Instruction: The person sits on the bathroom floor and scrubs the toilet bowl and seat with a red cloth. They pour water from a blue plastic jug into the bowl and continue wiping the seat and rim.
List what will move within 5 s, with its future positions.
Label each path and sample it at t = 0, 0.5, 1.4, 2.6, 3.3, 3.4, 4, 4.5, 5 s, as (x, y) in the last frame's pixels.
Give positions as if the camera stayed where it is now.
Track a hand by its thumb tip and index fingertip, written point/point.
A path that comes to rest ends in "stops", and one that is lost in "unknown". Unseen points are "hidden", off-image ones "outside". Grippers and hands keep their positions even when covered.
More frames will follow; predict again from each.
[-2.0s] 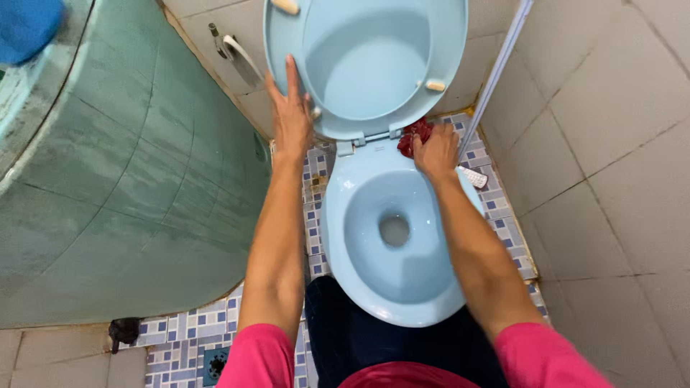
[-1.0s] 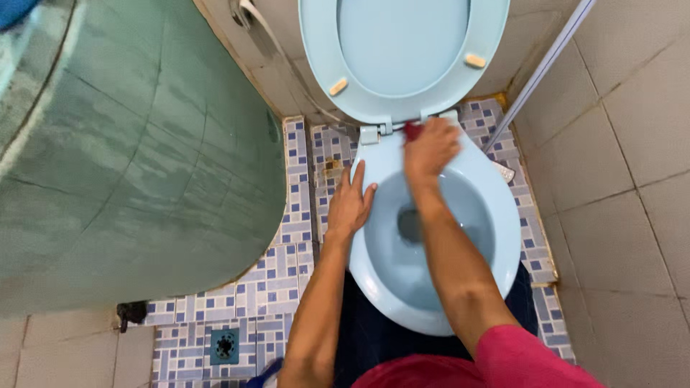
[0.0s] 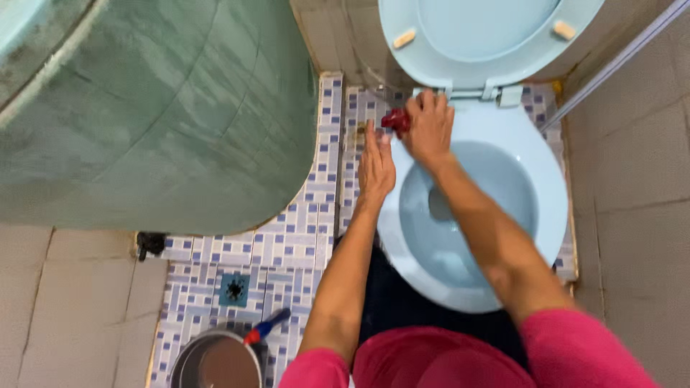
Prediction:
red cloth: (398, 120) (386, 187) (385, 163) (451, 115) (436, 125) (456, 117) (435, 127) (443, 125) (421, 126)
left hand: (382, 137)/(368, 122) (350, 154)/(359, 142) (363, 168)/(359, 156) (430, 163)/(402, 124) (434, 163)/(410, 123) (436, 163)/(412, 124) (440, 163)/(414, 127) (443, 161)/(418, 125) (444, 159)/(418, 127)
right hand: (402, 120)/(411, 106) (390, 186)/(391, 172) (402, 174)/(404, 158) (441, 119)/(446, 106) (435, 135)/(438, 118) (447, 123)/(452, 112) (440, 130)/(437, 116) (440, 124)/(438, 115) (436, 132)/(431, 117)

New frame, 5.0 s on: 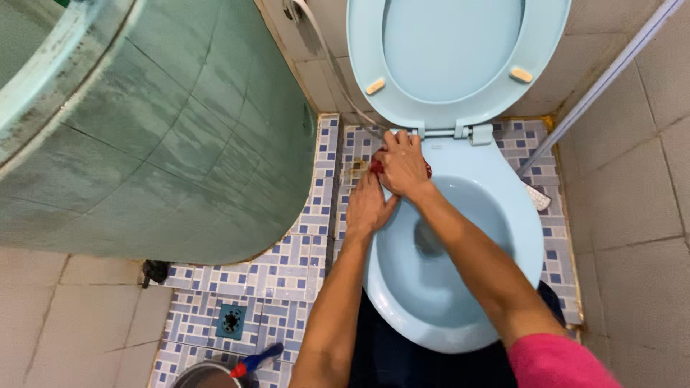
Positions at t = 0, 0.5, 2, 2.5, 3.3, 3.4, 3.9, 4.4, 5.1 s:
red cloth: (379, 166) (383, 163) (411, 158) (425, 147) (407, 167) (407, 167) (403, 172) (450, 174) (412, 166)
left hand: (402, 194)/(377, 167) (402, 195)/(376, 169) (403, 191)/(393, 161) stops
right hand: (392, 171)/(387, 158) (385, 161)/(386, 154) (421, 162)/(422, 150) (417, 157)/(420, 144) (418, 179)/(409, 152) (416, 181)/(410, 155) (410, 184)/(412, 163) (407, 178)/(413, 159) (412, 175)/(418, 156)

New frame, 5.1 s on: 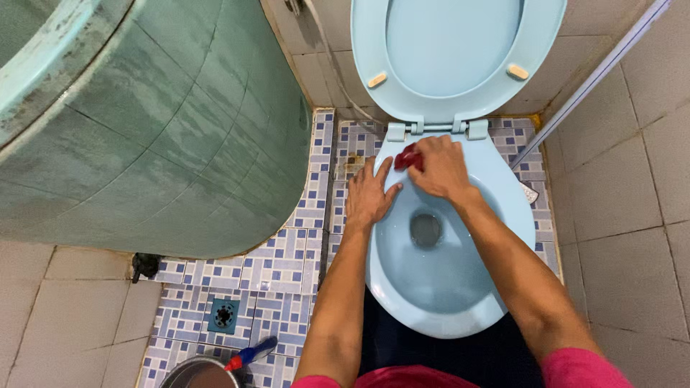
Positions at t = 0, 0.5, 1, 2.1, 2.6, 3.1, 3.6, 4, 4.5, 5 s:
red cloth: (410, 158) (422, 148) (455, 153) (449, 158) (445, 155) (450, 152) (446, 156) (457, 161) (489, 170) (509, 167)
left hand: (400, 186)/(389, 156) (399, 185)/(387, 156) (400, 187)/(389, 157) (398, 188)/(391, 157) (400, 190)/(391, 156) (397, 186)/(388, 154) (393, 189)/(385, 158) (397, 185)/(384, 155) (400, 185)/(384, 156) (401, 165)/(371, 140)
right hand: (410, 168)/(416, 149) (417, 153)/(423, 140) (406, 146)/(409, 145) (395, 172)/(405, 153) (395, 171)/(403, 138) (393, 167)/(401, 132) (393, 170)/(395, 133) (405, 180)/(410, 145) (429, 180)/(440, 151) (446, 178)/(457, 155)

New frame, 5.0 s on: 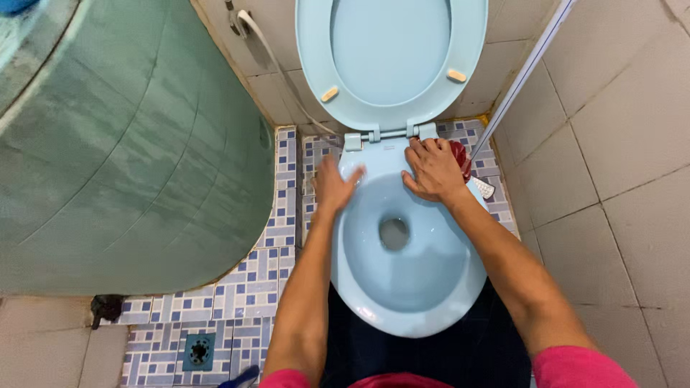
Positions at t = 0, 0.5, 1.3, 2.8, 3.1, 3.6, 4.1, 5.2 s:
left hand: (363, 169)/(331, 149) (366, 116)/(324, 110) (367, 141)/(346, 128) (368, 141)/(353, 130) (369, 143)/(353, 130) (365, 141)/(350, 128) (366, 143)/(351, 131) (368, 146)/(353, 138)
right hand: (403, 175)/(411, 153) (410, 174)/(419, 157) (411, 170)/(413, 157) (412, 169)/(417, 149) (418, 146)/(424, 136) (414, 132)/(432, 117) (413, 136)/(428, 126) (404, 149)/(434, 122)

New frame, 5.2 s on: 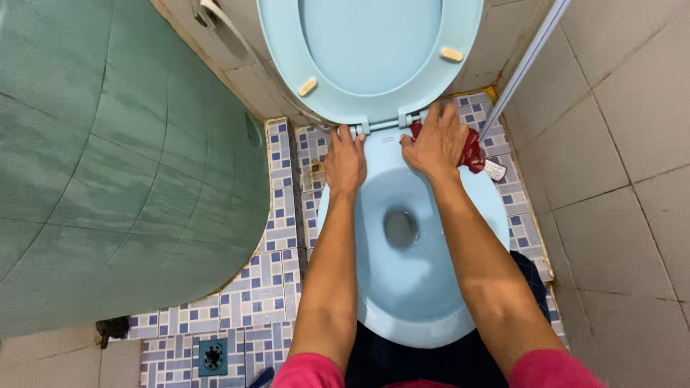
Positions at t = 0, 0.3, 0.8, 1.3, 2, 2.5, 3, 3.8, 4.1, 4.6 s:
red cloth: (470, 150) (466, 153) (445, 158) (434, 151) (425, 156) (445, 152) (430, 152) (429, 147) (435, 147) (435, 146)
right hand: (401, 137)/(432, 106) (395, 143)/(436, 112) (389, 156)/(382, 142) (381, 167)/(375, 150) (371, 172)/(370, 148) (396, 158)/(400, 143) (380, 170)/(375, 155) (377, 164)/(367, 141) (379, 163)/(379, 137) (378, 166)/(376, 138)

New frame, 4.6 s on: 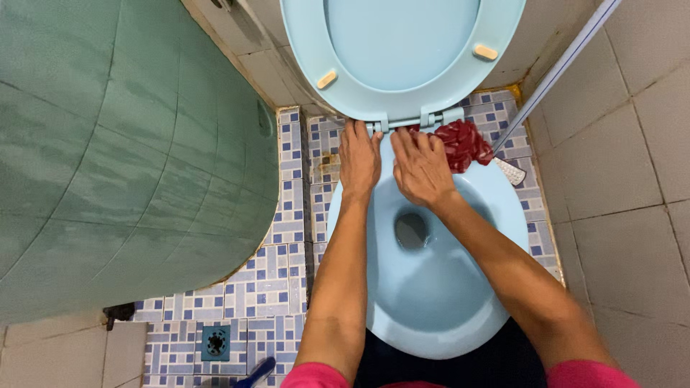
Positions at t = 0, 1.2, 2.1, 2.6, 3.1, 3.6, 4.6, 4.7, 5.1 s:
right hand: (397, 161)/(398, 132) (394, 175)/(415, 145) (380, 179)/(406, 145) (398, 169)/(407, 148) (385, 166)/(400, 144) (380, 169)/(403, 137) (381, 187)/(408, 144) (380, 186)/(406, 145) (379, 179)/(402, 136)

